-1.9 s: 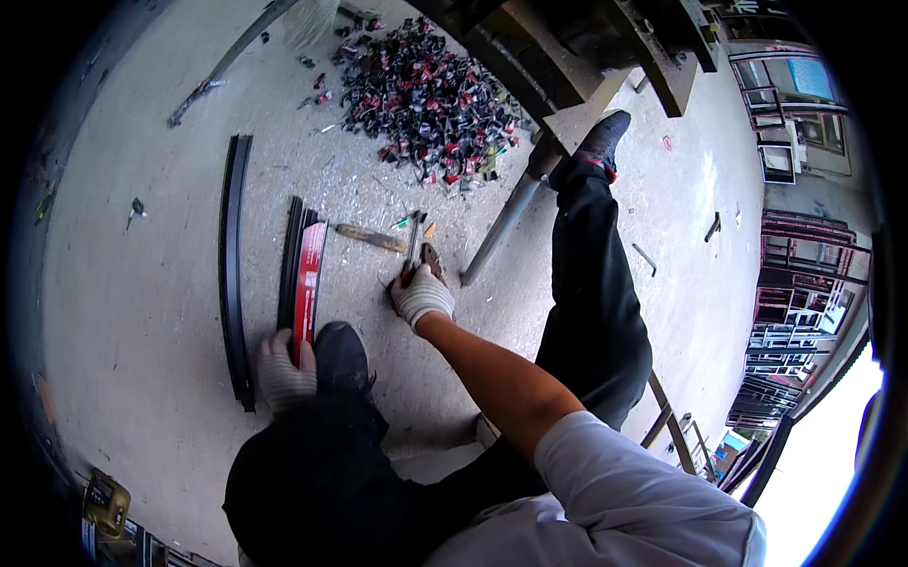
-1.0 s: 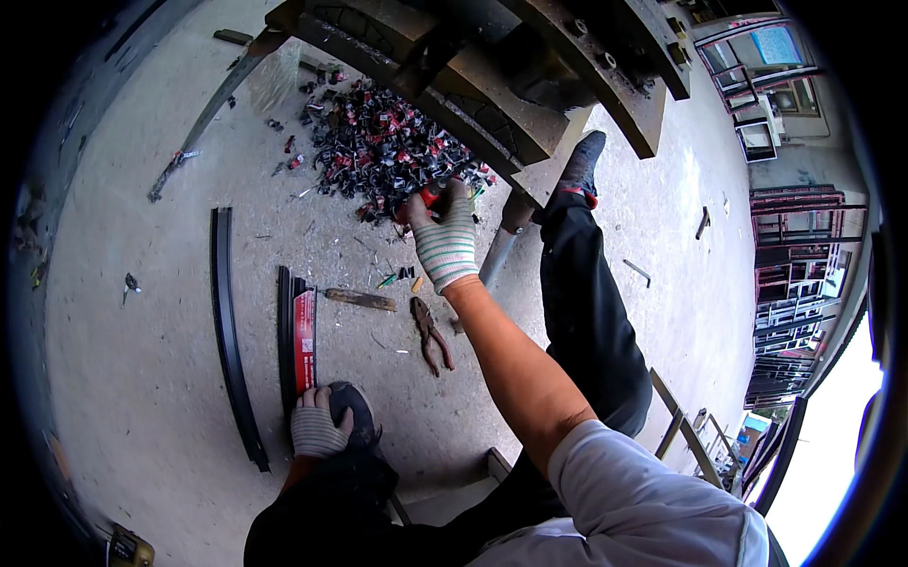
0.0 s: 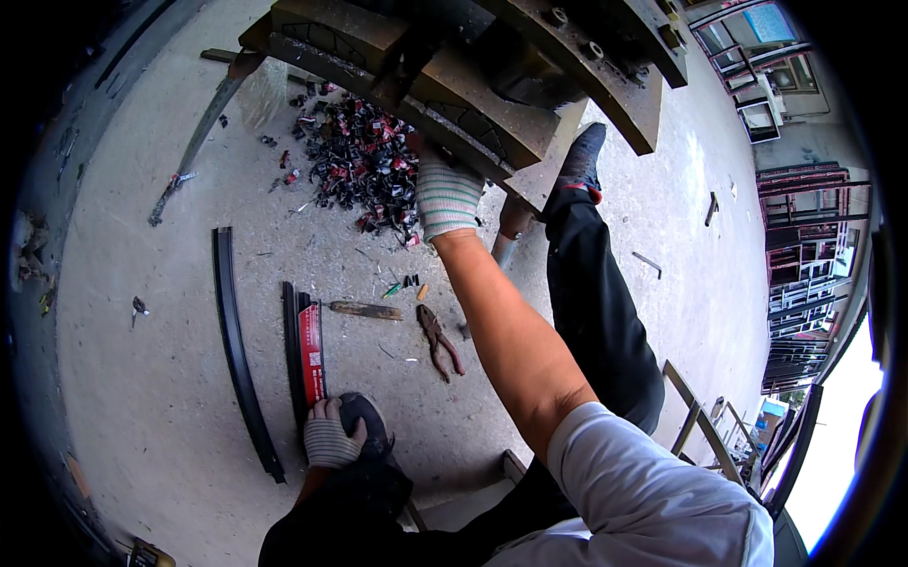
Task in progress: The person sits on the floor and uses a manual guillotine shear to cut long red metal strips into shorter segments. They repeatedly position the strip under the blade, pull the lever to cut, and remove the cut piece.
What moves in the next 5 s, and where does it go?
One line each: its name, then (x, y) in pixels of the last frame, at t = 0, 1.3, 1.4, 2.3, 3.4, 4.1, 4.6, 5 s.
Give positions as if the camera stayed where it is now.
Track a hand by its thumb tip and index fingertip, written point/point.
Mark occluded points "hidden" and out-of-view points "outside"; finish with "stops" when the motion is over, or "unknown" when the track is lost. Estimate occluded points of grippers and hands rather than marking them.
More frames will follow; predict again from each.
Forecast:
red-handled screwdriver: (417, 145) (389, 118) hidden hidden hidden (378, 174) (437, 310) (432, 358)
long black metal strip with red label film: (234, 360) (234, 360) (234, 360) (234, 360) (234, 360) (234, 360) (234, 360) (245, 381)
left hand: (359, 423)/(334, 399) (360, 423)/(336, 399) (361, 423)/(336, 399) (362, 424)/(337, 399) (362, 421)/(337, 398) (361, 420)/(337, 398) (347, 405)/(335, 398) (256, 386)/(231, 379)
right hand: (414, 140)/(425, 132) (392, 121)/(403, 109) (404, 128)/(409, 106) (402, 139)/(407, 130) (419, 137)/(420, 122) (402, 130)/(399, 140) (422, 328)/(428, 317) (436, 374)/(440, 332)

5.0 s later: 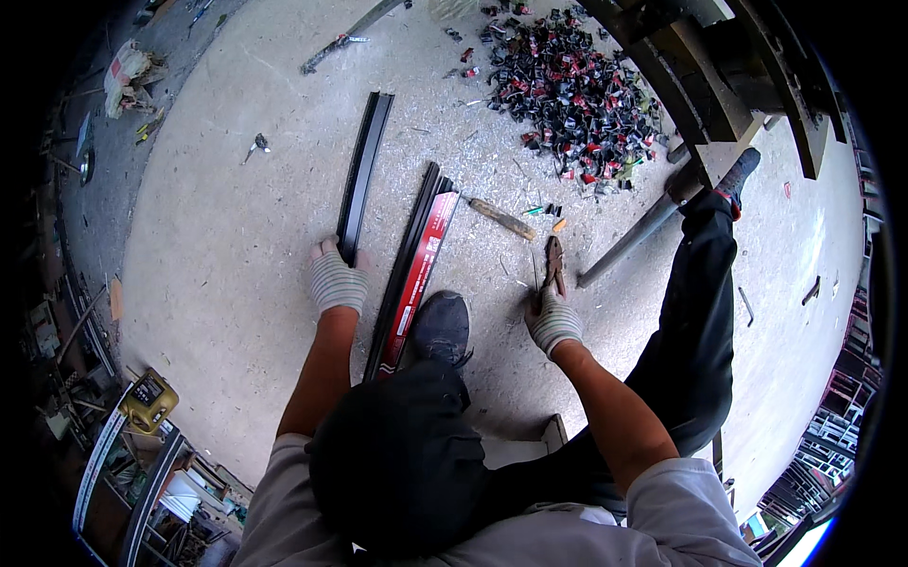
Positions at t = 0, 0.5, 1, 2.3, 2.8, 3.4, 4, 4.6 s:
long black metal strip with red label film: (348, 244) (347, 250) (346, 230) (432, 233) (459, 185) (446, 109) (458, 98) (465, 115)
left hand: (356, 252)/(334, 237) (348, 257)/(330, 249) (339, 267)/(338, 269) (398, 300)/(402, 325) (395, 286)/(382, 280) (371, 229)/(348, 223) (383, 224)/(360, 222) (403, 258)/(380, 262)
right hand: (533, 310)/(553, 273) (528, 309)/(544, 295) (528, 289)/(538, 286) (422, 215)/(467, 204) (488, 127)/(499, 121) (495, 11)/(513, 41) outside/(516, 25) (508, 6)/(514, 40)

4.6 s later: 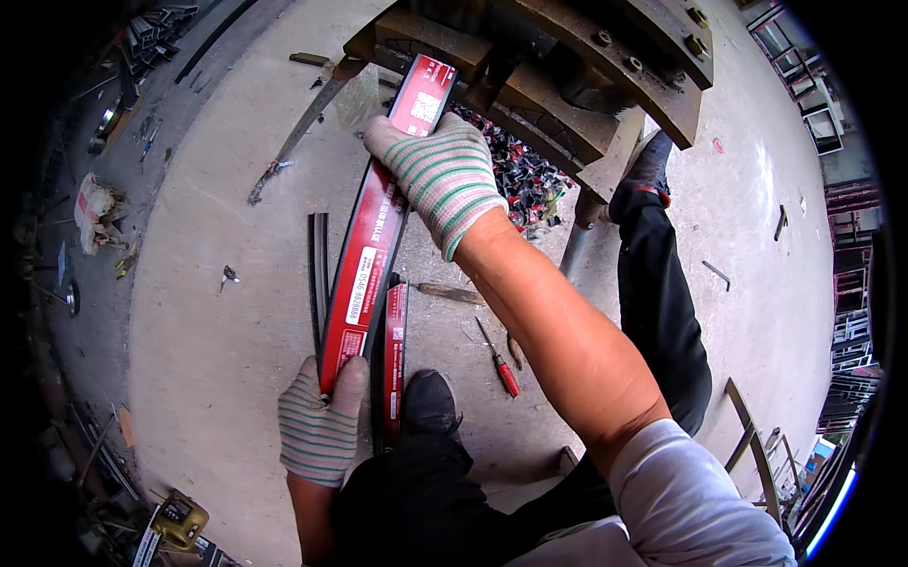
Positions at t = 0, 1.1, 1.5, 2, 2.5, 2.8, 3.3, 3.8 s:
long black metal strip with red label film: (375, 231) (384, 238) (381, 237) (363, 227) (343, 218) (344, 221) (337, 210) (337, 200)
left hand: (358, 360)/(346, 365) (382, 372)/(365, 375) (378, 369)/(361, 371) (345, 360)/(327, 369) (311, 339)/(297, 353) (312, 344)/(289, 362) (300, 322)/(284, 337) (297, 305)/(282, 317)
right hand: (376, 129)/(398, 146) (377, 139)/(396, 164) (378, 134)/(395, 159) (374, 123)/(389, 147) (364, 111)/(390, 134) (368, 108)/(383, 137) (368, 100)/(386, 119) (371, 237)/(386, 250)

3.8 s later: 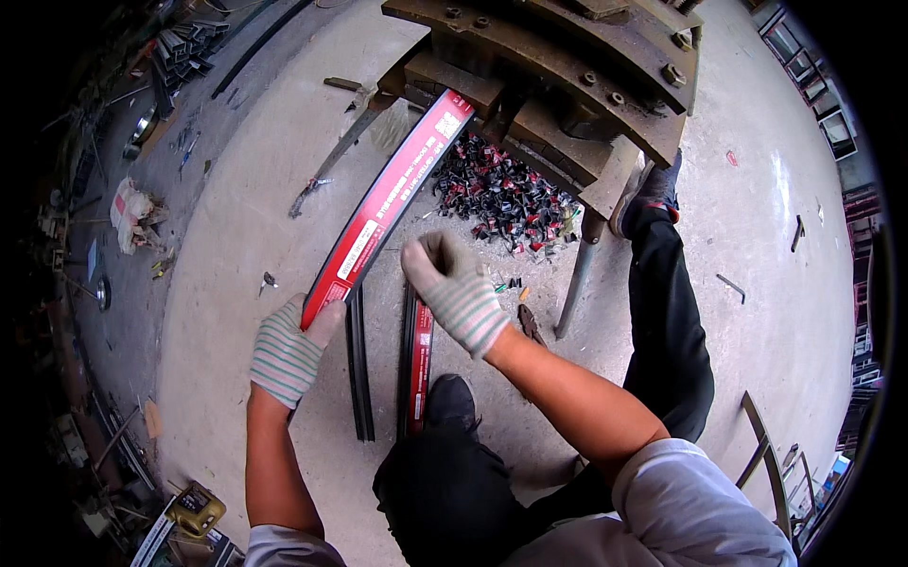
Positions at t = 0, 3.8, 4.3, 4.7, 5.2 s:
long black metal strip with red label film: (375, 217) (347, 238) (322, 297) stops
left hand: (338, 304)/(323, 315) (336, 306)/(292, 289) unknown

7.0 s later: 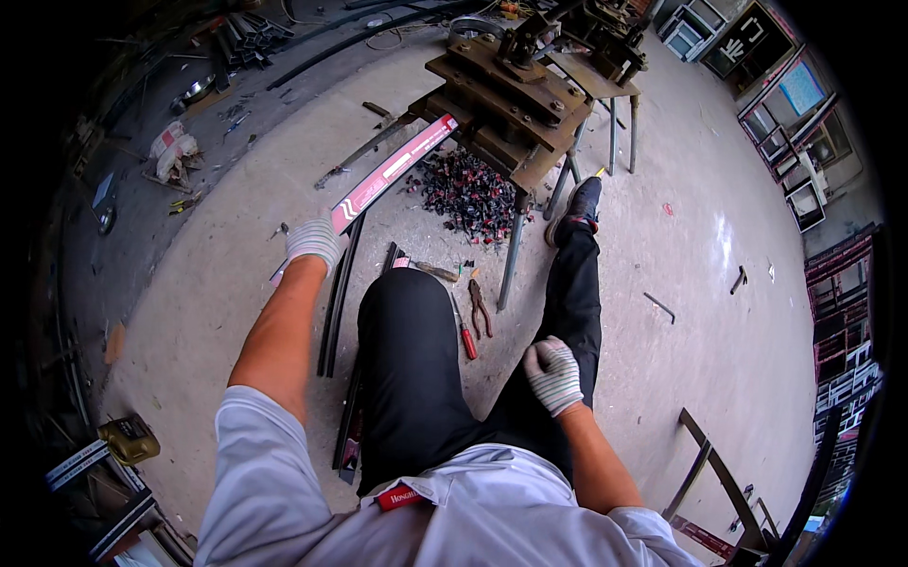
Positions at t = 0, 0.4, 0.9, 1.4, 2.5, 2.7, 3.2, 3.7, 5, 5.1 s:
long black metal strip with red label film: (359, 201) (327, 225) (333, 264) (390, 271) (315, 185) (349, 219) (376, 220) (385, 217) stops
left hand: (342, 239)/(320, 212) (292, 302)/(273, 286) (262, 321)/(250, 312) (274, 272)/(258, 250) (332, 191)/(314, 168) (350, 241)/(337, 213) (370, 247)/(363, 215) (383, 240)/(373, 206) (377, 283)/(359, 250) (377, 282)/(358, 251)
right hand: (531, 352)/(537, 362) (518, 368)/(525, 381) (461, 279)/(458, 242) (452, 275)/(457, 269) (464, 283)/(472, 261) (457, 272)/(464, 259) (404, 180)/(415, 184) (404, 159)/(410, 165) (414, 150)/(412, 160) (414, 150)/(412, 160)

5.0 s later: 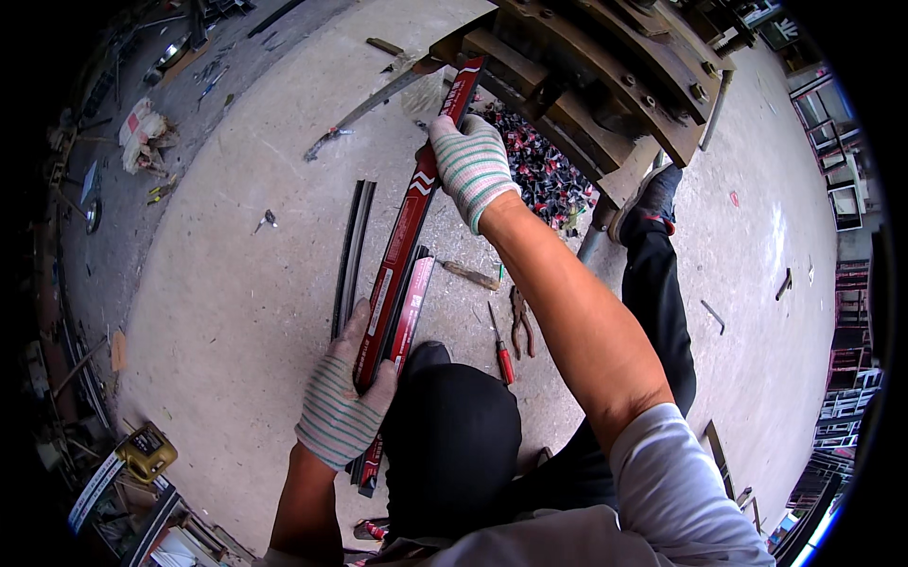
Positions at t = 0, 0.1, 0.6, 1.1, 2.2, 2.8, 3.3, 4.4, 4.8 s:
long black metal strip with red label film: (406, 231) (405, 231) (382, 216) (386, 217) (399, 224) (403, 226) (403, 221) (395, 210) (381, 206)
left hand: (389, 367)/(357, 304) (389, 366)/(357, 304) (348, 340)/(326, 283) (350, 339)/(330, 278) (368, 350)/(345, 294) (378, 353)/(351, 298) (371, 349)/(344, 295) (356, 343)/(332, 287) (334, 340)/(323, 280)
right hand: (440, 120)/(437, 131) (440, 120)/(437, 131) (432, 109)/(430, 126) (432, 110)/(424, 129) (441, 109)/(436, 126) (438, 116)/(432, 128) (438, 110)/(429, 122) (432, 99)/(421, 119) (426, 102)/(420, 119)

